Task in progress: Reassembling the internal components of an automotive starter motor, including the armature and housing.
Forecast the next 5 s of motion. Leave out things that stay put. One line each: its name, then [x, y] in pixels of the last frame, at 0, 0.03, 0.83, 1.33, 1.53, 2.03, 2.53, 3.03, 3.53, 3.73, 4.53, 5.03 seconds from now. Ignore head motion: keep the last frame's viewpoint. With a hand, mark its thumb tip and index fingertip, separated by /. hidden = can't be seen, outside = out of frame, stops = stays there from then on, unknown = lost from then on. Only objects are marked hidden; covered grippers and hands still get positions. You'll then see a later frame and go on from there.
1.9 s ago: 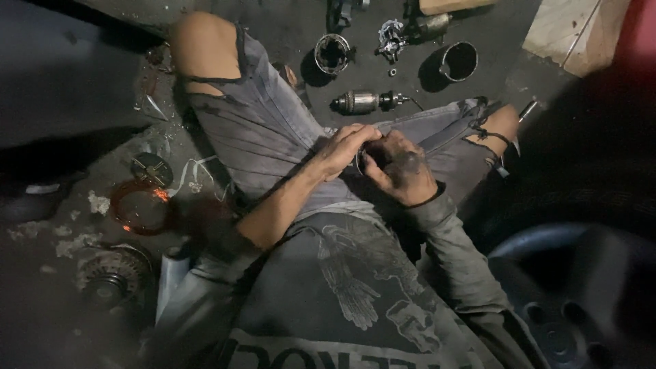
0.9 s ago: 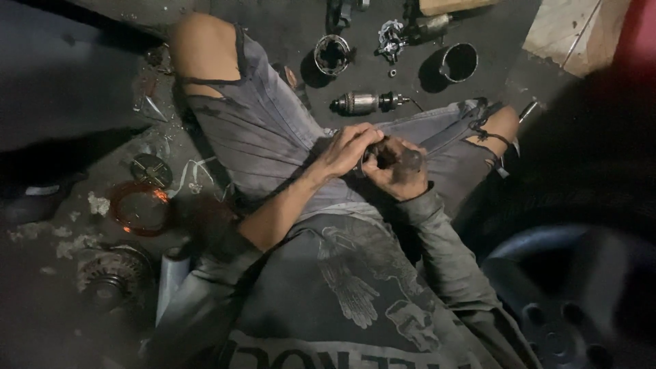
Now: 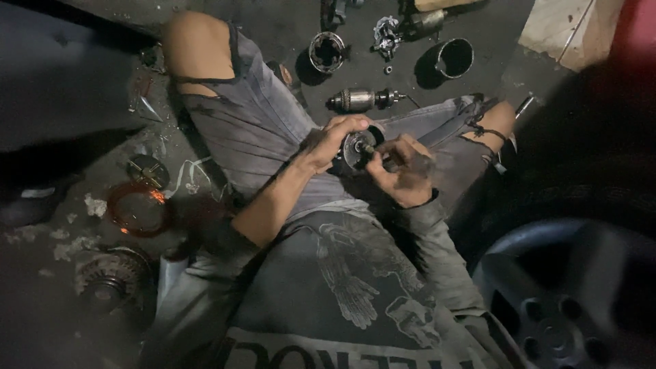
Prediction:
left hand: [367, 121]/[374, 125] [368, 122]/[375, 126] [370, 127]/[372, 136] [367, 127]/[369, 138] [363, 126]/[368, 135] [361, 120]/[352, 128] [362, 125]/[363, 134] [355, 116]/[362, 128] [357, 123]/[362, 134] [360, 125]/[364, 137] [361, 120]/[370, 134] [363, 122]/[365, 138]
right hand: [379, 148]/[380, 151] [378, 148]/[378, 150] [357, 152]/[366, 150] [366, 161]/[361, 155] [368, 169]/[364, 162] [360, 170]/[355, 159] [367, 180]/[358, 156] [364, 162]/[361, 147] [357, 163]/[355, 152] [363, 163]/[359, 152] [360, 164]/[359, 146] [356, 168]/[362, 153]

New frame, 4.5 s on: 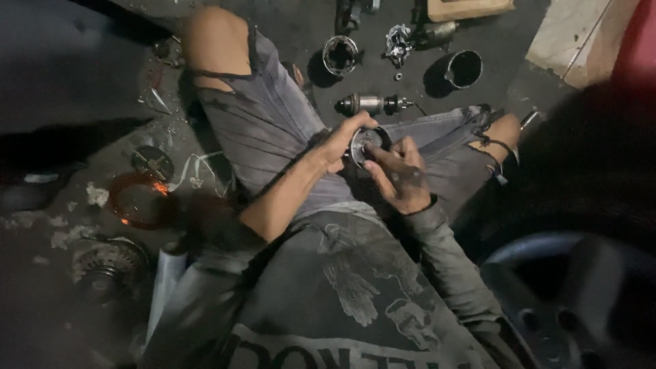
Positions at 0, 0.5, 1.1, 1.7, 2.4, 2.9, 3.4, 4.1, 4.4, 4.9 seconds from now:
round metal starter end cap: [368, 147] [368, 149] [365, 141] [358, 125] [356, 122] [344, 109] [352, 110] [365, 142] [368, 151] [367, 153]
small brass bushing: hidden hidden hidden hidden hidden hidden hidden [382, 119] [388, 135] [384, 126]
left hand: [371, 122]/[378, 137] [373, 124]/[374, 140] [371, 116]/[371, 121] [354, 101]/[367, 107] [354, 96]/[360, 102] [333, 82]/[346, 92] [349, 87]/[361, 75] [385, 126]/[393, 114] [383, 132]/[391, 137] [383, 132]/[380, 142]
right hand: [369, 165]/[369, 147] [364, 169]/[371, 154] [362, 157]/[369, 141] [401, 136]/[404, 124] [394, 134]/[403, 125] [375, 81]/[388, 73] [397, 87]/[390, 87] [386, 126]/[393, 107] [392, 137]/[397, 133] [385, 144]/[396, 125]

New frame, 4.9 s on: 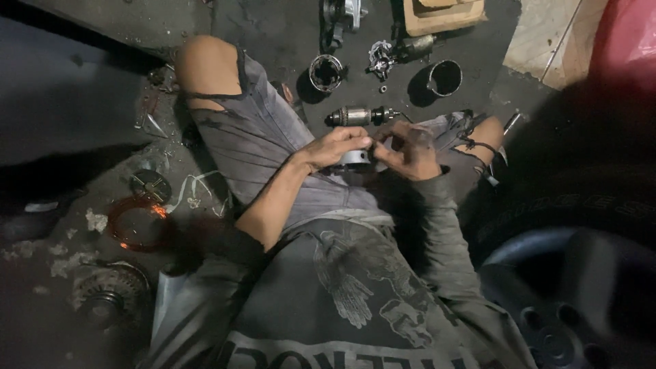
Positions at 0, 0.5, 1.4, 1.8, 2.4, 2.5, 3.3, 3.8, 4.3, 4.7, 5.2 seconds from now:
round metal starter end cap: [356, 159] [353, 152] [352, 140] [351, 139] [348, 141] [348, 141] [352, 141] [354, 141] [350, 136] stops
left hand: [370, 138]/[367, 148] [360, 118]/[364, 122] [347, 116]/[358, 129] [347, 113]/[354, 126] [346, 118]/[354, 128] [346, 116]/[355, 129] [351, 116]/[355, 129] [353, 116]/[354, 126] [347, 110]/[353, 123] [344, 115]/[346, 125] [343, 108]/[351, 121]
right hand: [372, 149]/[381, 131] [379, 123]/[383, 119] [351, 143]/[349, 139] [351, 133]/[352, 134] [349, 151]/[343, 144] [348, 149]/[343, 144] [355, 156]/[346, 139] [354, 154]/[348, 143] [357, 153]/[346, 136] [345, 151]/[341, 134] [343, 145]/[351, 133]

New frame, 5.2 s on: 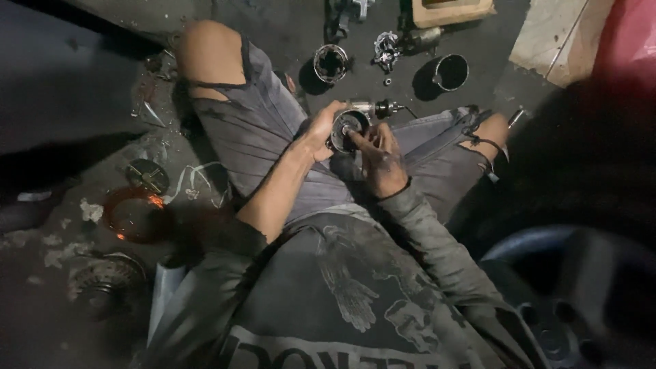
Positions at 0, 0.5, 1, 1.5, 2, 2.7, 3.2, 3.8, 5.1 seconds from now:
round metal starter end cap: [350, 130] [348, 132] [351, 136] [337, 117] [334, 111] [356, 125] [381, 155] [386, 164] [450, 190]
starter armature with shaft: [365, 107] [365, 107] [365, 107] hidden hidden [411, 161] [386, 198] [382, 207] hidden
left hand: [346, 104]/[353, 117] [347, 107]/[355, 119] [350, 114]/[353, 125] [332, 87]/[344, 98] [330, 82]/[341, 84] [360, 90]/[364, 103] [384, 113]/[393, 143] [383, 136]/[387, 158] [447, 221]/[468, 161]
right hand: [345, 142]/[353, 129] [350, 129]/[360, 135] [345, 136]/[357, 137] [373, 90]/[372, 76] [364, 110]/[357, 96] [401, 162]/[402, 166] [376, 192]/[374, 202] [366, 192]/[366, 218] [459, 171]/[476, 177]

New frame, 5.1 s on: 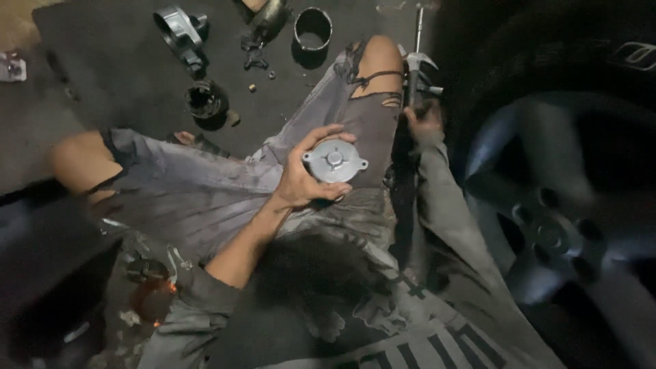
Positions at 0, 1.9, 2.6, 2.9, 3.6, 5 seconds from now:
round metal starter end cap: [334, 160] [350, 180] [339, 170] [344, 173] [293, 125] [258, 138]
starter armature with shaft: hidden hidden hidden hidden [305, 155] [280, 163]
claw hammer: [414, 82] [409, 167] [412, 147] [429, 147] [414, 115] [380, 149]
left hand: [348, 191]/[336, 122] [360, 210]/[368, 155] [354, 204]/[357, 144] [353, 200]/[352, 142] [290, 117]/[294, 114] [254, 121]/[252, 119]
right hand: [403, 104]/[428, 97] [445, 186]/[463, 187] [462, 168]/[468, 149] [433, 167]/[438, 153] [413, 110]/[442, 107] [266, 174]/[279, 155]

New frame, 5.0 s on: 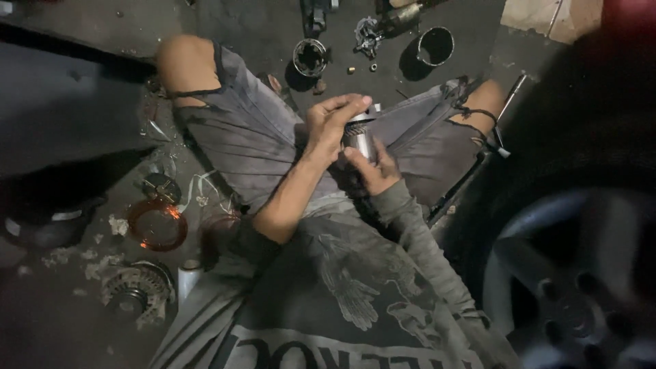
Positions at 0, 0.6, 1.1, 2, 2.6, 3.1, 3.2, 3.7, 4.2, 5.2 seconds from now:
round metal starter end cap: [361, 113] [339, 101] [357, 121] [372, 136] [365, 130] [346, 126] [346, 117] [343, 92] [334, 86] [334, 86]
starter armature with shaft: [360, 146] [372, 165] [380, 172] [379, 175] [368, 168] [379, 168] [382, 169] [385, 169] [373, 179] [362, 180]
left hand: [370, 96]/[360, 94] [319, 73]/[345, 80] [337, 82]/[370, 105] [382, 148]/[377, 131] [387, 137]/[384, 130] [345, 91]/[349, 102] [348, 84]/[344, 99] [345, 86]/[338, 73] [351, 160]/[360, 152] [333, 162]/[334, 151]
right hand: [346, 148]/[360, 138] [364, 184]/[368, 170] [367, 181]/[388, 154] [355, 185]/[379, 162] [348, 183]/[375, 159] [363, 177]/[386, 149] [366, 175]/[390, 146] [373, 180]/[392, 153] [365, 196]/[378, 158] [356, 203]/[369, 160]

